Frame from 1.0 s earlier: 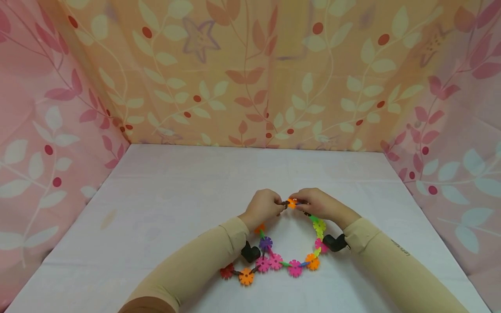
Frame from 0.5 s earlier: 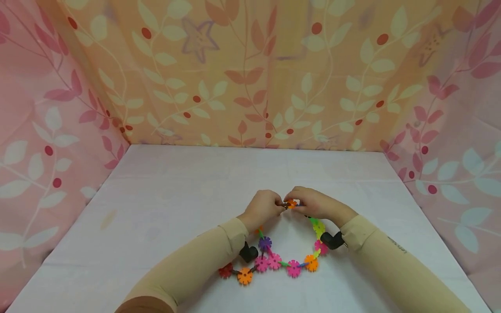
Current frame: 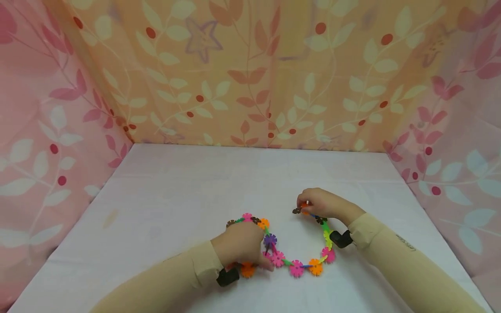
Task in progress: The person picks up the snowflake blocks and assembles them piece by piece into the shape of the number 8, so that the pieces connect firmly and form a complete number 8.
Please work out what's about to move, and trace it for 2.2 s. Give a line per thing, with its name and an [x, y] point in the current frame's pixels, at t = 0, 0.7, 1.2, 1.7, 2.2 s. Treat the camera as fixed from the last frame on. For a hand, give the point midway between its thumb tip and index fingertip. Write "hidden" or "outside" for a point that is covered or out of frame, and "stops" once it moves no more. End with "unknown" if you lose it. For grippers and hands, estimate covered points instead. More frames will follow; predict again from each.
colorful snowflake block chain: [271, 241] [267, 230] stops
left hand: [263, 259] [242, 224] [261, 233] [263, 232] [264, 236]
right hand: [299, 212] [298, 227] [282, 229] [277, 230] [273, 235]

